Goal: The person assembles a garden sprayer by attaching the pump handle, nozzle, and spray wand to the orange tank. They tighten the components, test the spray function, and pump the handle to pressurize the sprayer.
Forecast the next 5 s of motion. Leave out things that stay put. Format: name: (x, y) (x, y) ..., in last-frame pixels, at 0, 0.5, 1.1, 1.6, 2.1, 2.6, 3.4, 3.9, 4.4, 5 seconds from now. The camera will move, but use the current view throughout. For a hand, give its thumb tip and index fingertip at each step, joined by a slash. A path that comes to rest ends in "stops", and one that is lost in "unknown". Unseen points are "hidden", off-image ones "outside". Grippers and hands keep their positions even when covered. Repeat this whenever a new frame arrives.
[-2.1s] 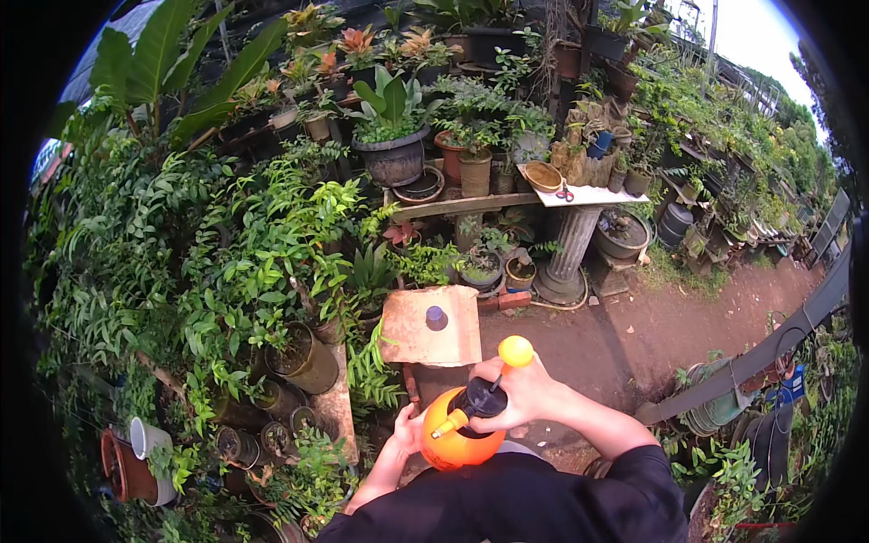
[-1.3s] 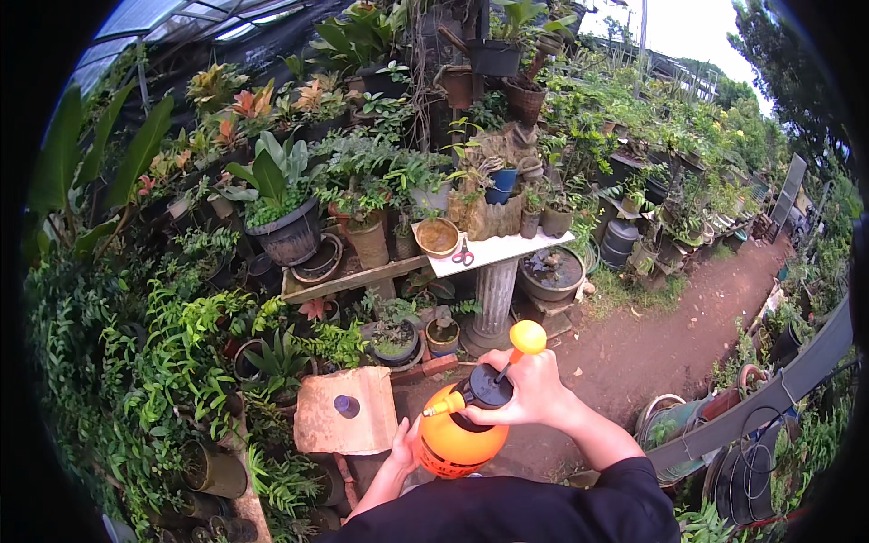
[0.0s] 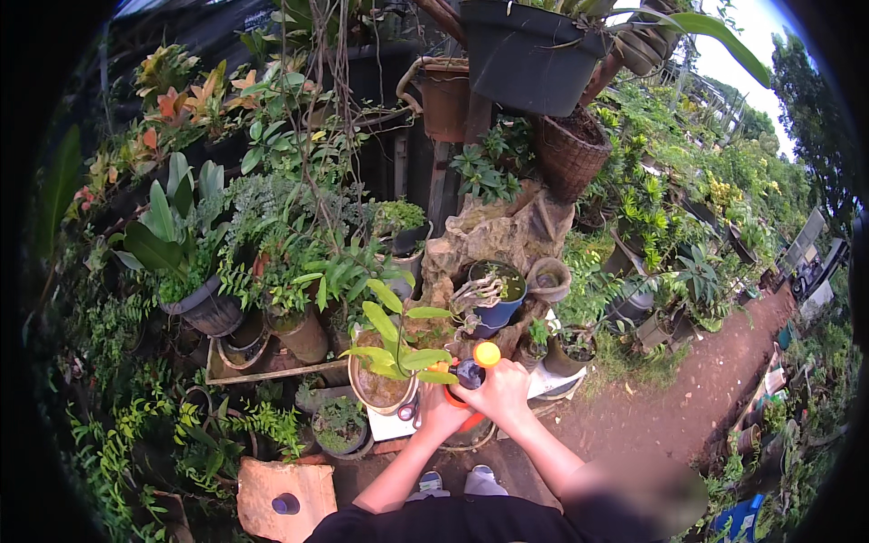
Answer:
orange sprayer tank: (462, 399) (465, 401) (467, 402) (471, 404) (483, 390) (482, 395) (483, 392) (485, 390) (486, 385) (488, 383)
black sprayer pump head with orange plunger and nozzle: (470, 373) (469, 375) (467, 377) (475, 376) (495, 363) (491, 367) (495, 369) (493, 368) (493, 364) (498, 357)
left hand: (486, 409)/(459, 366) (479, 398)/(454, 363) (484, 396)/(444, 363) (487, 396)/(457, 366) (502, 387)/(474, 353) (501, 396)/(474, 363) (495, 402)/(474, 363) (498, 403)/(475, 359) (505, 400)/(474, 357) (507, 397)/(480, 352)
right hand: (456, 383)/(478, 368) (469, 396)/(457, 352) (472, 401)/(445, 363) (469, 393)/(470, 360) (508, 380)/(484, 351) (498, 388)/(480, 350) (507, 375)/(475, 350) (508, 384)/(479, 338) (507, 382)/(486, 352) (498, 379)/(505, 334)

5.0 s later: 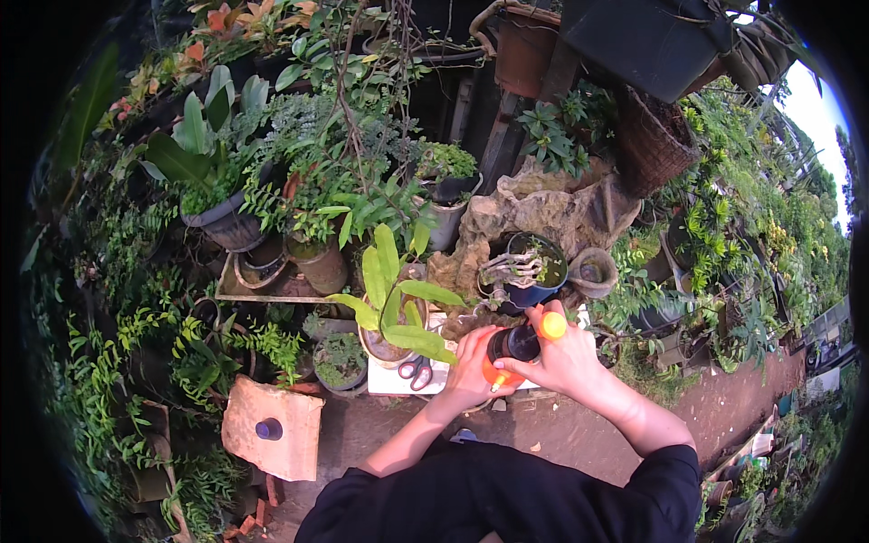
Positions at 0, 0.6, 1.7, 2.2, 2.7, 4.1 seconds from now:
black sprayer pump head with orange plunger and nozzle: (517, 343) (528, 348) (552, 339) (640, 297) (661, 299) (565, 243)
left hand: (515, 384)/(500, 330) (523, 387)/(509, 335) (506, 384)/(505, 333) (507, 385)/(506, 334) (517, 356)/(514, 324) (553, 266)/(553, 290)
right hand: (511, 367)/(532, 320) (519, 368)/(533, 315) (557, 362)/(537, 337) (644, 295)/(645, 264) (673, 277)/(665, 267) (583, 135)/(578, 155)

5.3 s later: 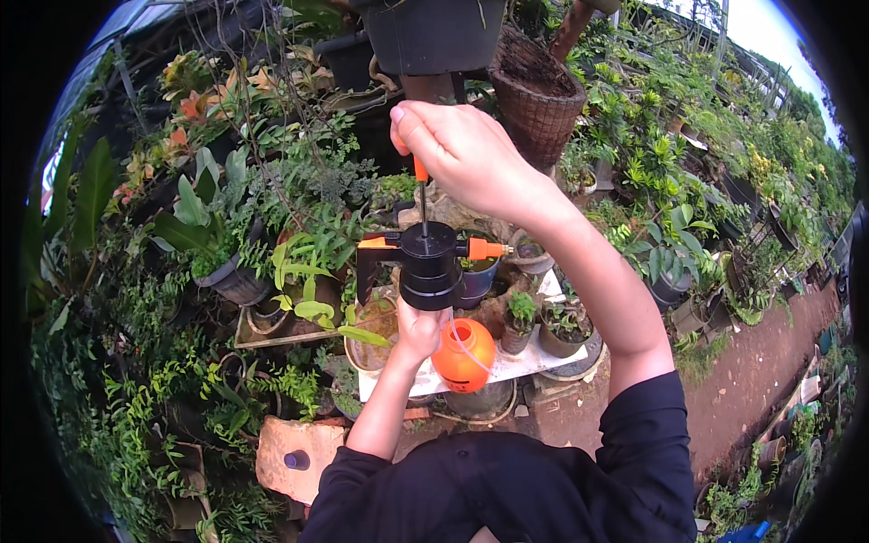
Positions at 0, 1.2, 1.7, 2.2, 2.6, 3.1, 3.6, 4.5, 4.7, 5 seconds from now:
black sprayer pump head with orange plunger and nozzle: (428, 261) (381, 245) (399, 255) (396, 297) (407, 314) (451, 321) (474, 325) (461, 328) (460, 328) (460, 335)
left hand: (429, 292)/(448, 284) (396, 263)/(418, 267) (421, 270)/(431, 264) (440, 288)/(443, 305) (453, 302)/(462, 319) (462, 338)/(464, 334) (474, 345)/(461, 321) (477, 360)/(455, 335) (480, 363)/(450, 328) (480, 372)/(451, 327)
right hand: (390, 122)/(409, 153) (466, 323)/(465, 308) (467, 316)/(462, 314) (471, 322)/(467, 317) (477, 330)/(470, 322) (515, 291)/(513, 282) (474, 344)/(458, 302) (447, 341)/(467, 309) (452, 337)/(471, 296) (478, 346)/(456, 314)

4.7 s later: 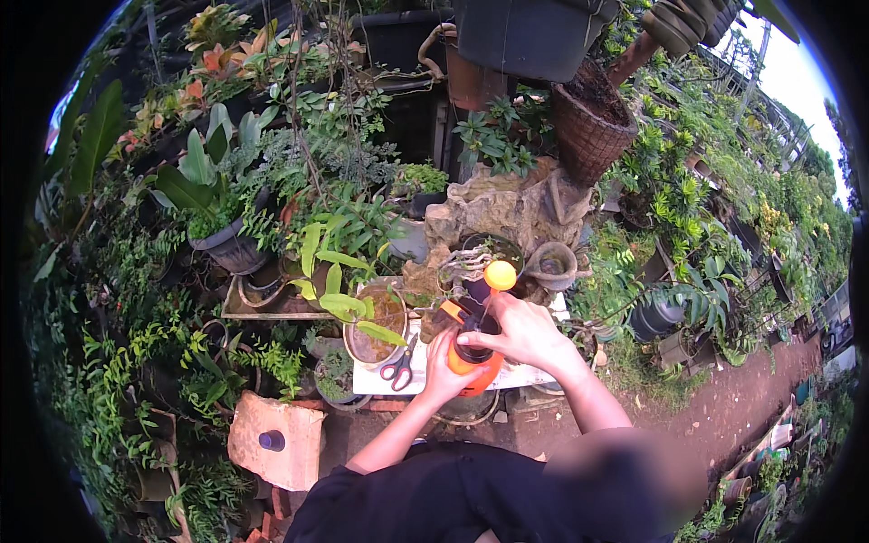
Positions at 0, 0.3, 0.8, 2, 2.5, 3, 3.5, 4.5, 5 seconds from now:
black sprayer pump head with orange plunger and nozzle: (478, 335) (476, 342) (483, 351) (483, 348) (483, 349) (482, 350) stops
left hand: (484, 370)/(458, 331) (484, 379)/(461, 331) (484, 389)/(466, 337) stops
right hand: (470, 344)/(492, 304) (493, 355)/(475, 320) (473, 351)/(511, 340) (491, 392)/(489, 381) (480, 397)/(481, 389) (517, 354)/(513, 343) (517, 337)/(521, 315) (516, 346)/(519, 330) (504, 371)/(519, 377)

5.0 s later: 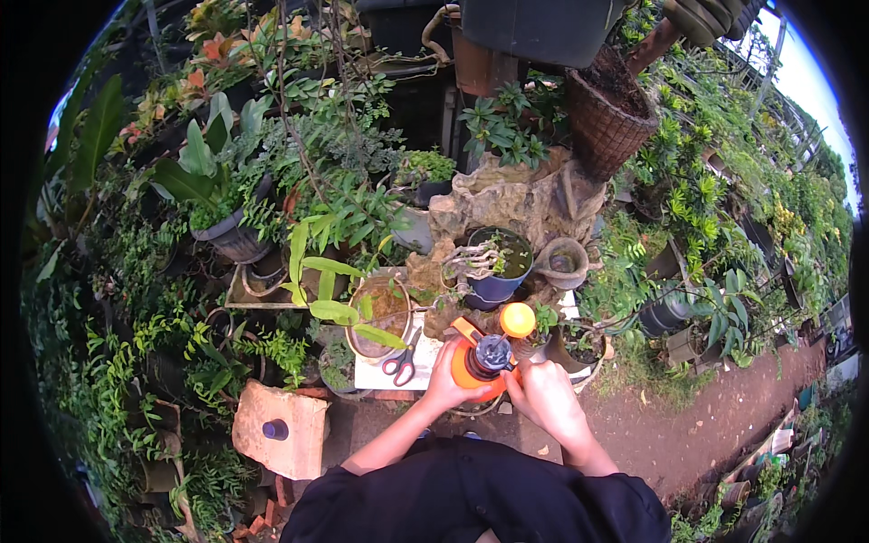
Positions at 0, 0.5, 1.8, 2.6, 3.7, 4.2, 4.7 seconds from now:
orange sprayer tank: (479, 371) (477, 368) (469, 358) (469, 392) (411, 468) (298, 500) (273, 504)
black sprayer pump head with orange plunger and nozzle: (492, 356) (487, 349) (476, 337) (480, 391) (386, 465) (277, 502) (245, 505)
left hand: (489, 390)/(465, 338) (470, 385)/(472, 328) (485, 375)/(498, 372) (473, 390)/(481, 416) (406, 459)/(416, 477) (291, 497)/(320, 508) (266, 500)/(293, 513)
right hand: (508, 373)/(523, 379) (498, 325)/(496, 325) (491, 355)/(499, 325) (464, 375)/(482, 347) (345, 463)/(356, 454) (241, 501)/(247, 494) (192, 492)/(201, 486)

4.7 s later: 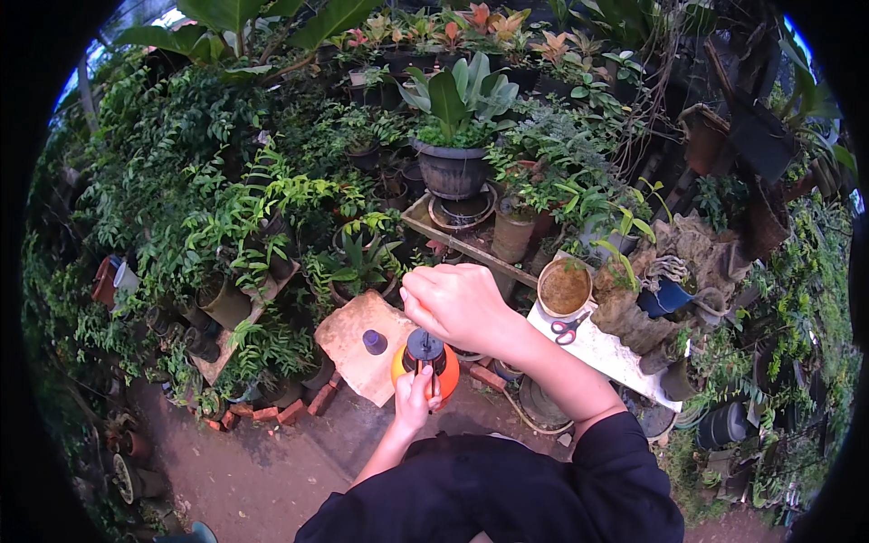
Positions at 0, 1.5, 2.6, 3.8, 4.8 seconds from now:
orange sprayer tank: (425, 373) (462, 383) (467, 378) (469, 376) (464, 250)
black sprayer pump head with orange plunger and nozzle: (425, 350) (453, 350) (471, 352) (477, 353) (414, 230)
left hand: (425, 364)/(436, 392) (447, 357)/(462, 382) (463, 371)/(478, 394) (468, 372)/(482, 393) (410, 279)/(434, 311)
right hand: (411, 296)/(428, 296) (426, 306)/(442, 306) (458, 286)/(469, 287) (468, 284)/(482, 285) (476, 285)/(474, 269)

